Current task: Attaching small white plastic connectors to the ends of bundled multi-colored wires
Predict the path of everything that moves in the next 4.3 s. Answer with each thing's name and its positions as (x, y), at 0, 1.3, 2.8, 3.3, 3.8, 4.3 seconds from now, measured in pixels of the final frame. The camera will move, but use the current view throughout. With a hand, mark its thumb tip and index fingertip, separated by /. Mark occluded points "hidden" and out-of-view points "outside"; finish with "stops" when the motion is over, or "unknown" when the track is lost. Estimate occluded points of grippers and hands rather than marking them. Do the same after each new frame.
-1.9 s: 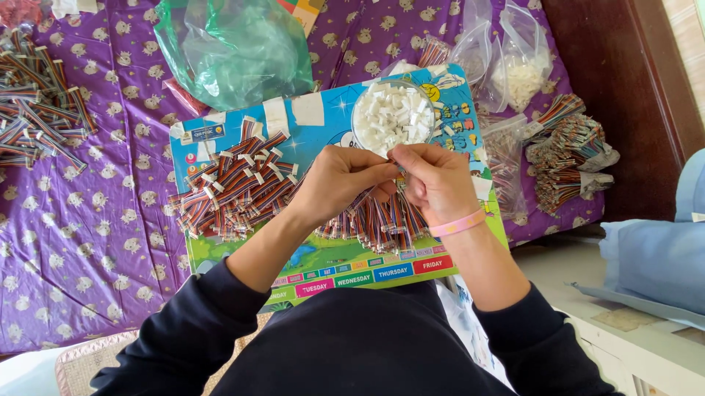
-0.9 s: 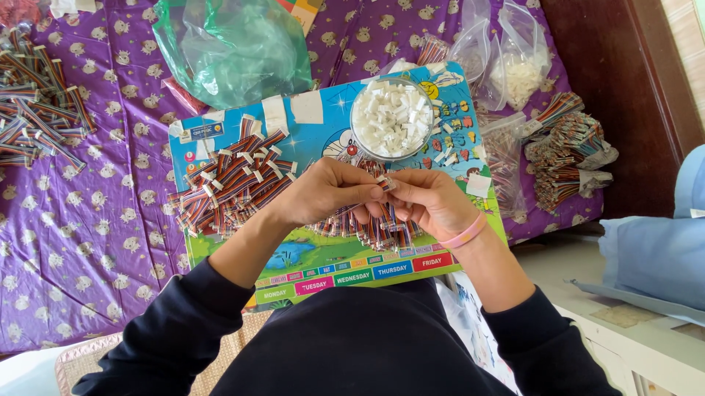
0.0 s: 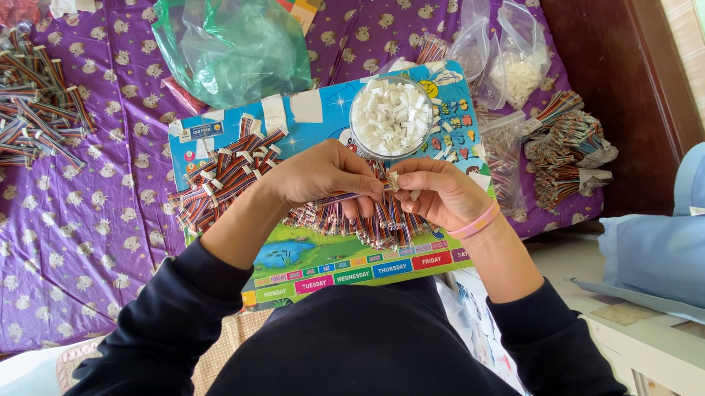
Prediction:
multi-colored ribbon wire: (348, 196) (349, 194) (357, 187) (313, 183) hidden hidden
multi-colored ribbon wire: hidden hidden hidden hidden (387, 193) (385, 145)
small white plastic connector: (393, 180) (392, 179) (384, 180) (342, 172) hidden hidden
left hand: (380, 190)/(384, 195) (379, 189)/(382, 193) (366, 181)/(374, 193) (337, 175)/(334, 190) (358, 188)/(354, 198) (398, 159)/(404, 161)
right hand: (404, 179)/(391, 172) (403, 180)/(393, 170) (385, 189)/(384, 182) (380, 185)/(378, 190) (390, 198)/(390, 209) (387, 180)/(386, 187)

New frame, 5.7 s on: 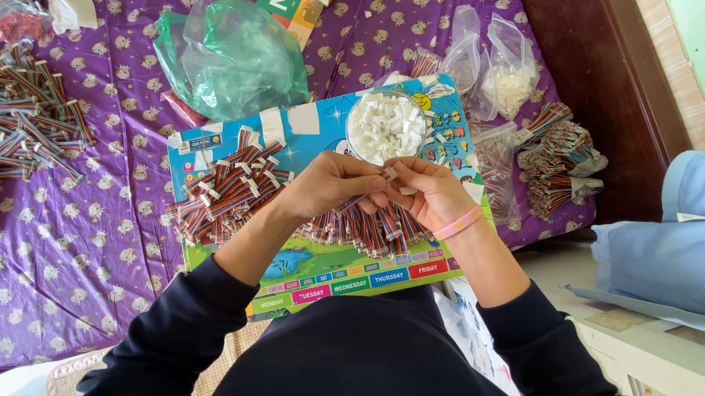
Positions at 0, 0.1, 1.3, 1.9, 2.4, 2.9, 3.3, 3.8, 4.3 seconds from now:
multi-colored ribbon wire: (357, 198) (356, 201) (345, 196) (344, 194) (341, 198) (350, 196) (349, 186) (360, 191) (353, 188)
small white plastic connector: (391, 173) (388, 172) (393, 180) (390, 181) (387, 188) (385, 183) (387, 175) (388, 175) (382, 180)
left hand: (385, 183)/(392, 183) (388, 188)/(393, 188) (382, 195)/(383, 195) (377, 194)/(381, 191) (376, 201)/(377, 199) (377, 192)/(378, 198) (373, 171)/(378, 185) (376, 175)/(383, 190) (367, 182)/(372, 193)
right hand: (399, 169)/(389, 166) (399, 166)/(389, 164) (403, 182)/(390, 170) (400, 183)/(389, 171) (393, 191)/(387, 178) (384, 190)/(383, 179) (389, 177)/(386, 168) (391, 177)/(388, 167) (379, 185)/(379, 175)

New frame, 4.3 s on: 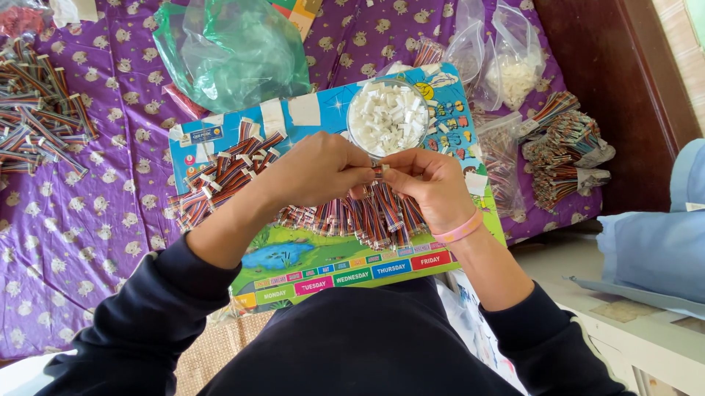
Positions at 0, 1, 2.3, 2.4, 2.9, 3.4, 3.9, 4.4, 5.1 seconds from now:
multi-colored ribbon wire: hidden (384, 194) (377, 183) (376, 177) (360, 174) (355, 177) (356, 186) (354, 200) (347, 195)
small white plastic connector: hidden hidden hidden hidden hidden hidden (398, 164) (390, 179) (394, 181)
left hand: (369, 170)/(374, 182) (355, 186)/(353, 201) (402, 164)/(409, 174) (401, 162)/(406, 171) (383, 156)/(388, 160) (376, 161)/(383, 163) (376, 175)/(385, 174) (379, 191)/(388, 189) (380, 192)/(383, 190)
right hand: (381, 174)/(381, 163) (394, 202)/(399, 221) (405, 135)/(394, 155) (413, 131)/(407, 171) (400, 147)/(392, 145) (402, 168)/(390, 139) (397, 168)/(385, 154) (397, 182)/(384, 167) (403, 181)/(392, 171)

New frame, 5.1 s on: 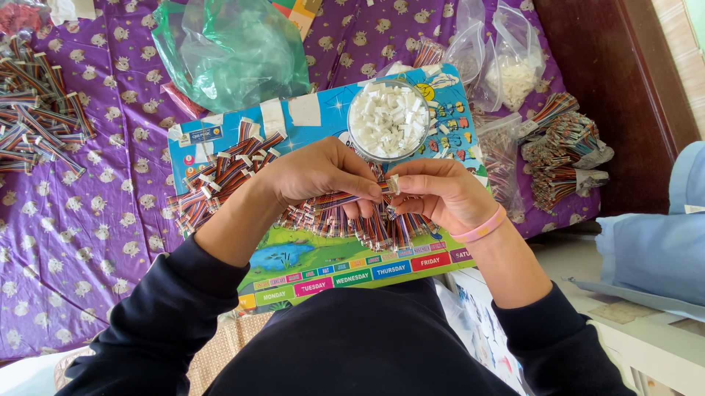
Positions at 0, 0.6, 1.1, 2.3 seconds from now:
multi-colored ribbon wire: (348, 198) (345, 195) (354, 191) (350, 181)
small white plastic connector: (394, 184) (390, 183) (389, 174) (377, 170)
left hand: (381, 195)/(384, 193) (377, 194)/(378, 192) (380, 189)/(380, 192) (363, 174)/(352, 198)
right hand: (404, 183)/(393, 174) (399, 184)/(390, 177) (389, 180)/(389, 172) (375, 177)/(375, 169)

